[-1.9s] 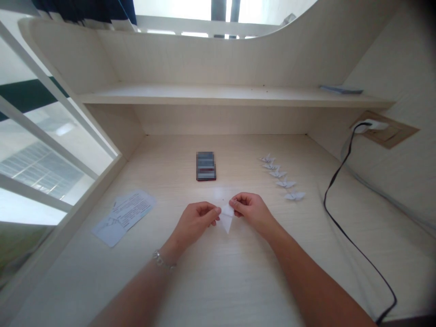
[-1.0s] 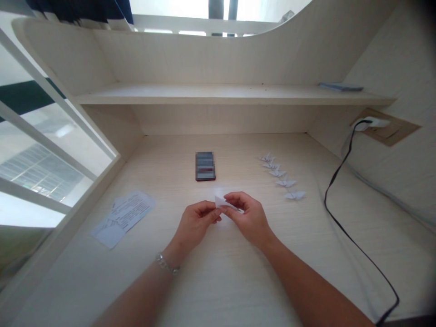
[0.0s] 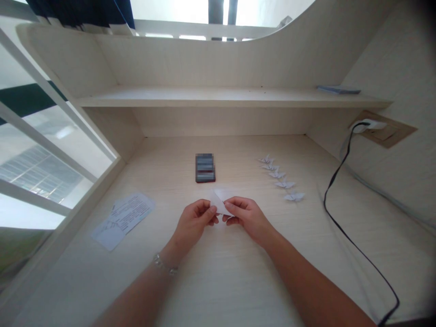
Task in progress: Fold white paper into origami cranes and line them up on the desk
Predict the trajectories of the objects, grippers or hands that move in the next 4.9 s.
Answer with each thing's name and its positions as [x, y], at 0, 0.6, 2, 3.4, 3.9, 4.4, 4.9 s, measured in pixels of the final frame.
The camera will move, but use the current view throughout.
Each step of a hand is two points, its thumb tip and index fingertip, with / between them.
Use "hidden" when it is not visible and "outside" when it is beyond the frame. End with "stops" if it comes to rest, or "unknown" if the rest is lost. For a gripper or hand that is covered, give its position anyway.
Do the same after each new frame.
folded white origami paper: [221, 207] [221, 209] [221, 209] [227, 219] [227, 221] [225, 221] [218, 203]
left hand: [219, 208]/[219, 212] [218, 212]/[219, 214] [224, 216]/[223, 201] [220, 217]/[221, 211] [219, 217]/[221, 212] [219, 217]/[219, 215] [211, 204]/[212, 203]
right hand: [227, 205]/[222, 209] [228, 209]/[223, 210] [228, 209]/[222, 207] [222, 218]/[222, 213] [225, 217]/[223, 214] [222, 218]/[221, 216] [221, 211]/[225, 196]

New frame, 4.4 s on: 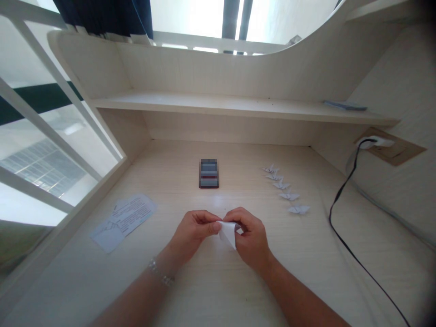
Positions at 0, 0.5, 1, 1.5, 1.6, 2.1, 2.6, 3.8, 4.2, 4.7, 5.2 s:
folded white origami paper: [229, 231] [221, 211] [220, 213] [219, 214] [220, 214] [220, 215] [220, 216] [221, 217] [223, 222] [223, 224] [223, 226]
left hand: [222, 226]/[222, 223] [215, 211]/[216, 210] [223, 220]/[221, 213] [223, 219]/[225, 212] [223, 219]/[226, 213] [223, 218]/[227, 214] [222, 218]/[227, 216] [224, 220]/[226, 211] stops
right hand: [225, 227]/[224, 224] [225, 219]/[229, 204] [228, 215]/[230, 207] [228, 216]/[227, 213] [229, 215]/[226, 212] [227, 217]/[225, 213] [227, 215]/[225, 210] [227, 215]/[222, 214] stops

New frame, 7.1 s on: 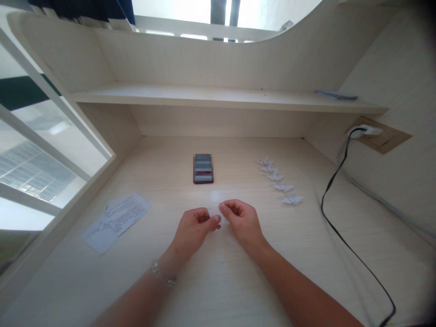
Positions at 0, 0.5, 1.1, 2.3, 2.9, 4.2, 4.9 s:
folded white origami paper: [216, 211] [218, 210] [218, 210] [219, 215] [221, 219] [216, 208] [215, 212]
left hand: [222, 217]/[216, 226] [223, 218]/[221, 226] [221, 216]/[216, 222] [221, 220]/[216, 208] [219, 215]/[216, 216] [216, 212]/[220, 213] [216, 209]/[218, 214]

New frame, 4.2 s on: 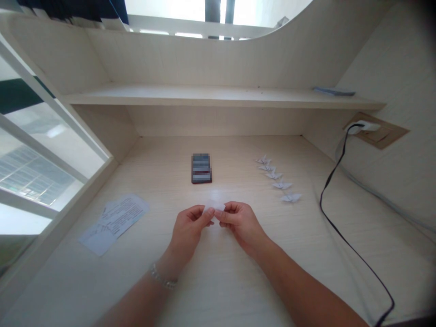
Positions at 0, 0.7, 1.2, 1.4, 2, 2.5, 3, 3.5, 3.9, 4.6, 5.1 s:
right hand: [217, 214]/[220, 215] [217, 207]/[221, 215] [221, 204]/[221, 207] [222, 204]/[222, 208] [237, 194]/[237, 196] [220, 205]/[220, 211] [213, 213]/[218, 220] [216, 210]/[216, 209] [217, 210]/[218, 211] [222, 203]/[224, 207] [229, 198]/[229, 200]

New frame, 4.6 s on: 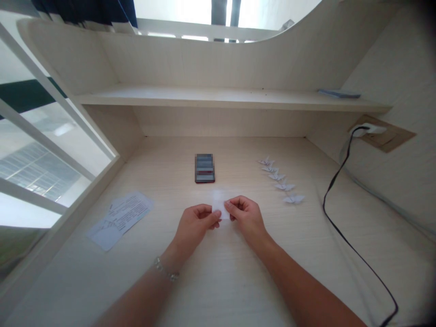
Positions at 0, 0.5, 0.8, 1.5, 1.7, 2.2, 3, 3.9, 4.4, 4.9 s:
folded white origami paper: [221, 210] [218, 211] [217, 204] [218, 212] [218, 213] [220, 215] [219, 218] [217, 218] [214, 220] [214, 228]
left hand: [221, 209]/[220, 215] [219, 211]/[217, 217] [218, 210]/[218, 211] [218, 211]/[215, 210] [220, 212]/[216, 211] [222, 210]/[221, 210] [221, 214]/[220, 210] [218, 214]/[218, 211] [215, 215]/[216, 213] [215, 222]/[216, 220]
right hand: [226, 203]/[227, 206] [232, 197]/[232, 200] [218, 212]/[223, 220] [220, 214]/[223, 216] [221, 216]/[225, 217] [222, 211]/[225, 210] [221, 214]/[223, 213] [221, 217]/[220, 211] [221, 219]/[219, 212] [223, 223]/[218, 218]

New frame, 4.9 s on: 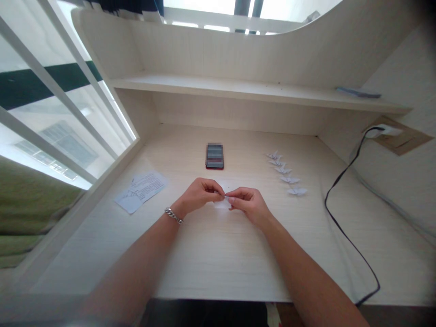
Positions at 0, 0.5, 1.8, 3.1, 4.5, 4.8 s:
folded white origami paper: [223, 203] [225, 201] [227, 194] [226, 197] stops
left hand: [224, 197]/[225, 197] [224, 196]/[227, 193] [229, 190]/[228, 181] [224, 189]/[226, 182] [228, 189]/[226, 183] [229, 189]/[226, 183]

